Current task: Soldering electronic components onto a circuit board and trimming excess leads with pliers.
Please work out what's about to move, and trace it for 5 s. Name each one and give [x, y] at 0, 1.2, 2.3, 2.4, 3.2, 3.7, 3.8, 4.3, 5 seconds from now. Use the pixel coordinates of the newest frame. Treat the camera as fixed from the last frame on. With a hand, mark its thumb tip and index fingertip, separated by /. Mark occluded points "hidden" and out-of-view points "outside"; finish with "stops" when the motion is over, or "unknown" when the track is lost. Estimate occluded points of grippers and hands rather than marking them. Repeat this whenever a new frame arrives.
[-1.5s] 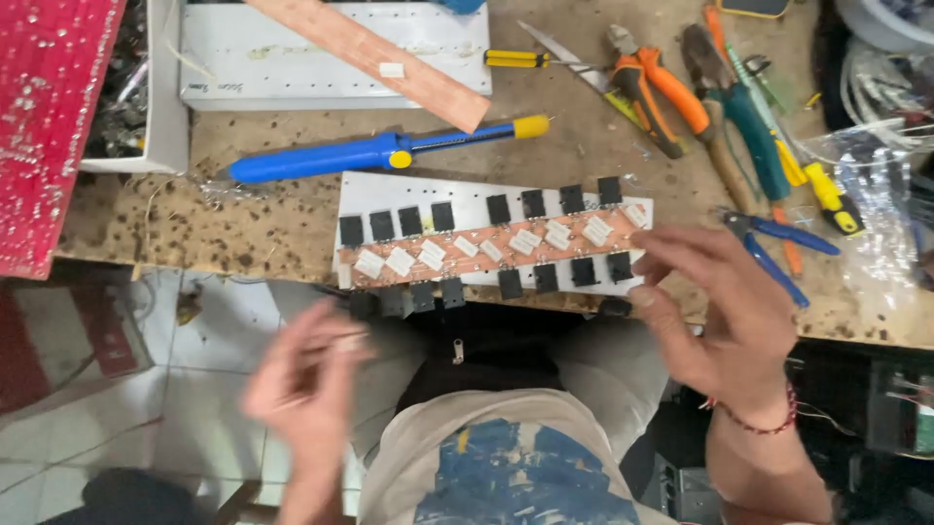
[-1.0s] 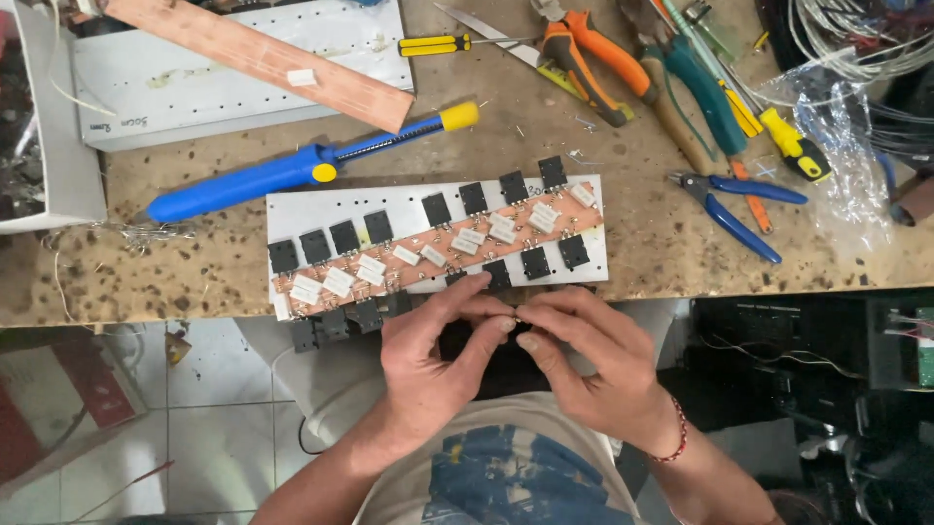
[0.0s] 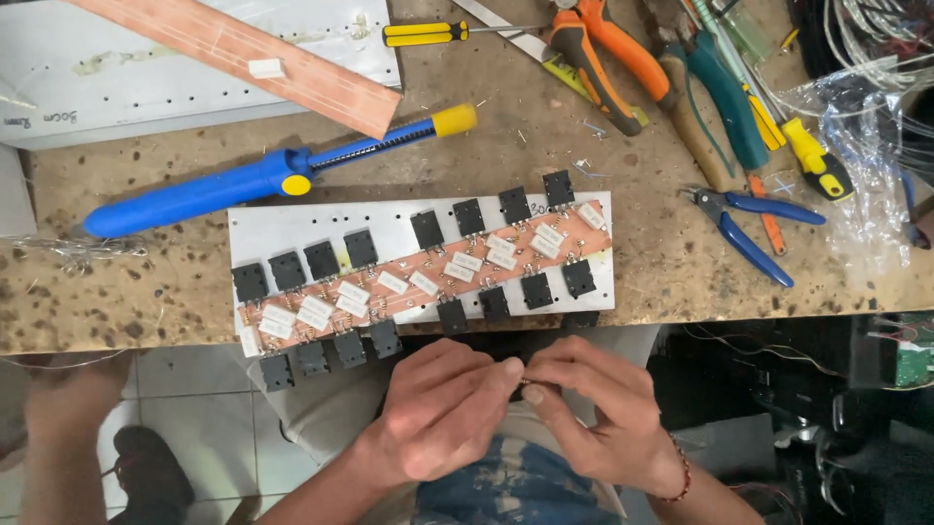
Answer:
orange-handled soldering iron: hidden hidden hidden hidden outside [925, 258] [896, 269] [798, 305] [653, 338]
small resistor with wire leads: [524, 381] hidden [508, 324] [505, 320] hidden hidden hidden hidden [489, 270]
left hand: [512, 399]/[507, 374] [445, 368]/[440, 345] [493, 342]/[493, 308] [495, 332]/[492, 300] [474, 284]/[455, 251] [472, 274]/[467, 246] [470, 270]/[465, 243] [484, 283]/[476, 245] [482, 282]/[479, 253]
right hand: [535, 399]/[523, 374] [507, 295]/[508, 290] [517, 353]/[517, 326] [523, 334]/[512, 320] [923, 236]/[913, 233] unknown

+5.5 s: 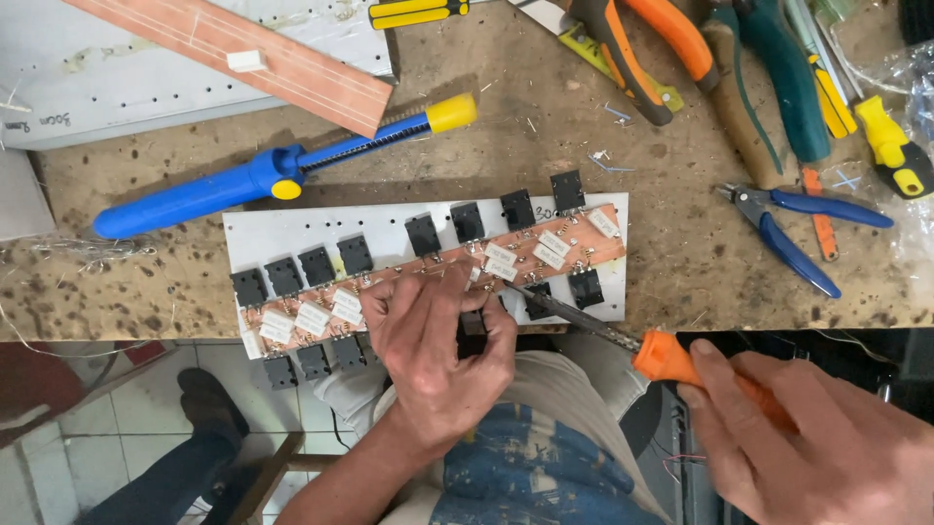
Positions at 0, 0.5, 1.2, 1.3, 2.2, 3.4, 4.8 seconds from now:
orange-handled soldering iron: [660, 357] [663, 364] [670, 337] [662, 346] [647, 297] [690, 359] [654, 362]
small resistor with wire leads: [490, 290] [489, 294] [603, 362] [599, 361] [592, 342] [491, 285] [490, 282]
left hand: [475, 303]/[475, 274] [478, 306]/[468, 269] [580, 358]/[568, 314] [576, 358]/[567, 315] [595, 352]/[573, 345] [486, 293]/[480, 280] [482, 289]/[474, 269]
right hand: [702, 435]/[698, 361] [703, 423]/[710, 362] [621, 357]/[641, 377] [620, 363]/[638, 379] [598, 329]/[621, 357] [710, 407]/[716, 337] [671, 416]/[675, 351]

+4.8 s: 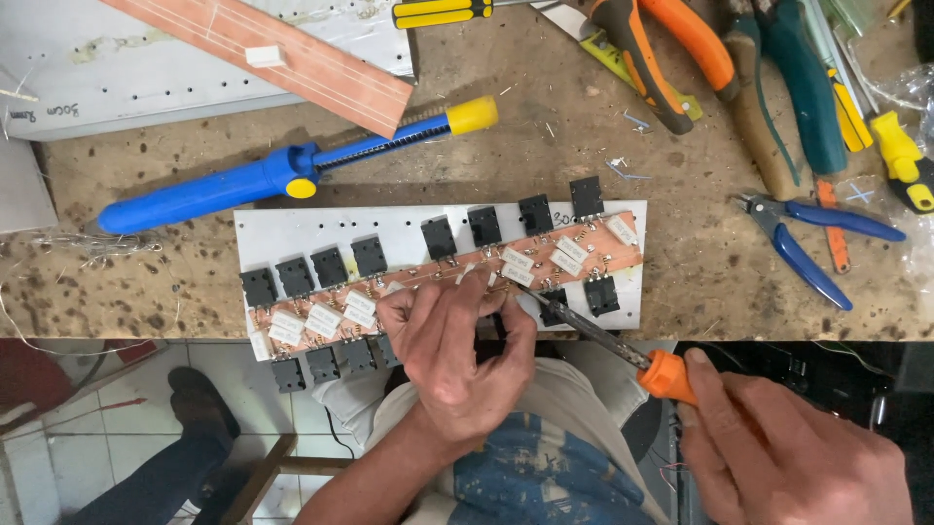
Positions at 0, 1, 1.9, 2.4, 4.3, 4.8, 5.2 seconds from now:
orange-handled soldering iron: [665, 375] [658, 377] [641, 381] [665, 388] hidden hidden hidden
left hand: [496, 298]/[491, 278] [500, 298]/[494, 277] [502, 289]/[494, 262] [501, 295]/[500, 269] [491, 312]/[493, 287] [510, 296]/[503, 267] [489, 318]/[488, 297]
right hand: [681, 429]/[686, 364] [686, 468]/[674, 378] [660, 451]/[657, 393] [686, 467]/[691, 388] unknown

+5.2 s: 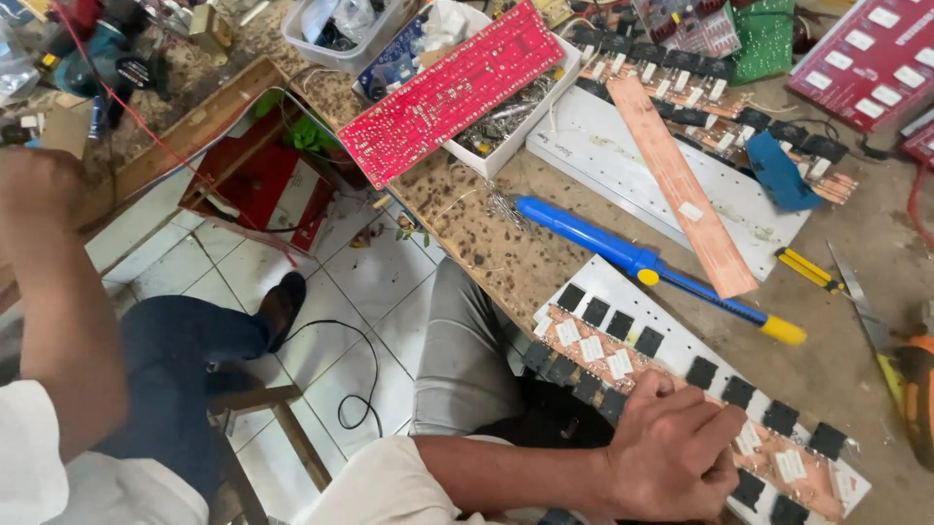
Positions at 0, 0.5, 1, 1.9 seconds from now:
left hand: [717, 436]/[733, 423] [720, 435]/[744, 423] [752, 436]/[770, 399] [729, 444]/[755, 409]

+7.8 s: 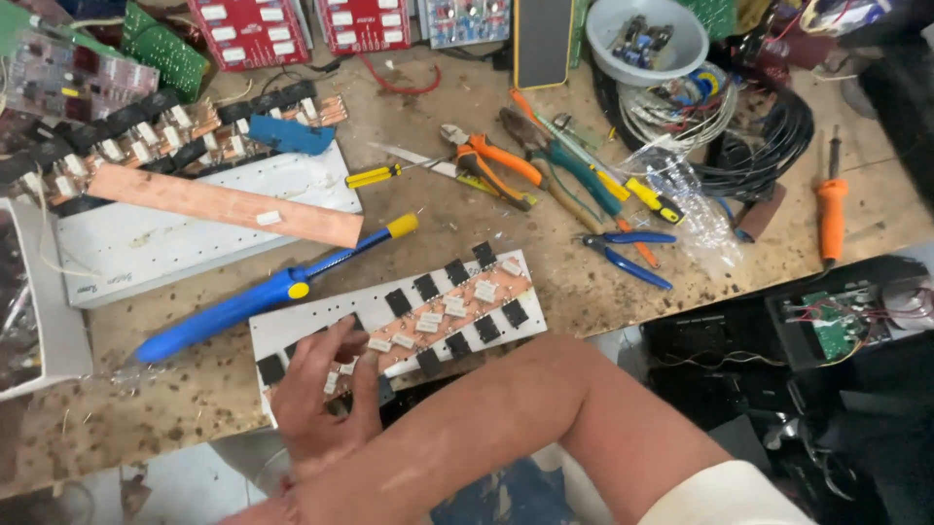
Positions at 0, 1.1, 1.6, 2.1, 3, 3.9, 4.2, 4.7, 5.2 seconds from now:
copper circuit board with black transistors and white resistors: [397, 332] [434, 316] [453, 316] [450, 309] [451, 307] [445, 308] [447, 306] [431, 317] [422, 329]
left hand: [371, 354]/[348, 316] [455, 316]/[478, 318] [464, 317]/[456, 332] [477, 313]/[479, 311] [466, 322]/[478, 290] [472, 323]/[474, 291] [472, 319]/[477, 291] [439, 315]/[465, 275] [442, 319]/[457, 272]
right hand: [81, 479]/[38, 426] [547, 305]/[544, 294] [544, 304]/[542, 293] [552, 291]/[546, 277] [541, 280]/[538, 262] [539, 286]/[537, 261] [540, 286]/[537, 261] [483, 327]/[476, 320] [478, 339]/[463, 325]

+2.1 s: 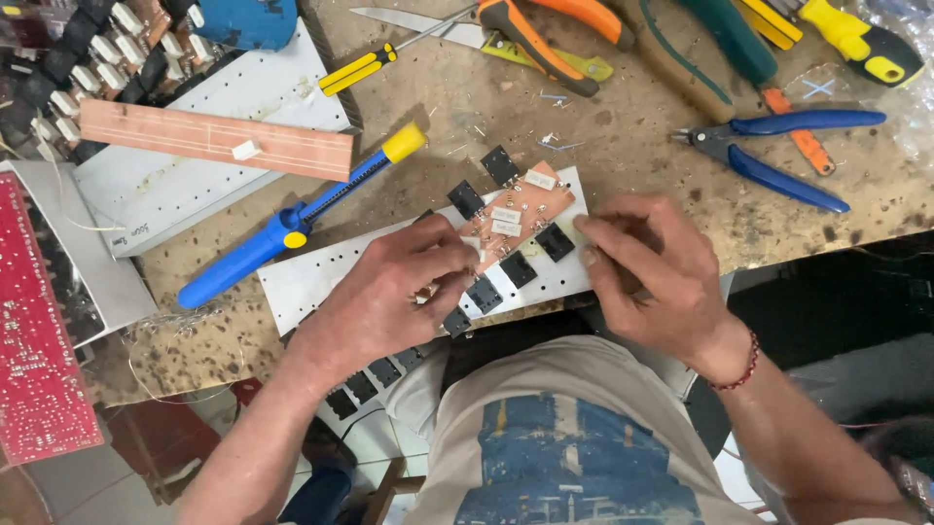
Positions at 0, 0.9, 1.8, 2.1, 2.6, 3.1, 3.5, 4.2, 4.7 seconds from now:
copper circuit board with black transistors and white resistors: [438, 277] [441, 271] [437, 271] [437, 268] [419, 283] [413, 294] [410, 298] [414, 293] [426, 283]
left hand: [476, 279]/[478, 277] [469, 283]/[480, 245] [479, 283]/[478, 243] [474, 282]/[479, 245] [434, 275]/[463, 224] [439, 279]/[450, 222] [442, 284]/[453, 224] [452, 279]/[456, 227] [470, 278]/[472, 224]
right hand: [590, 242]/[583, 223] [574, 228]/[573, 197] [574, 232]/[572, 195] [575, 232]/[573, 195] [482, 299]/[475, 287] [482, 308]/[460, 292] [479, 311]/[455, 290] [489, 312]/[475, 301] [500, 304]/[488, 297]

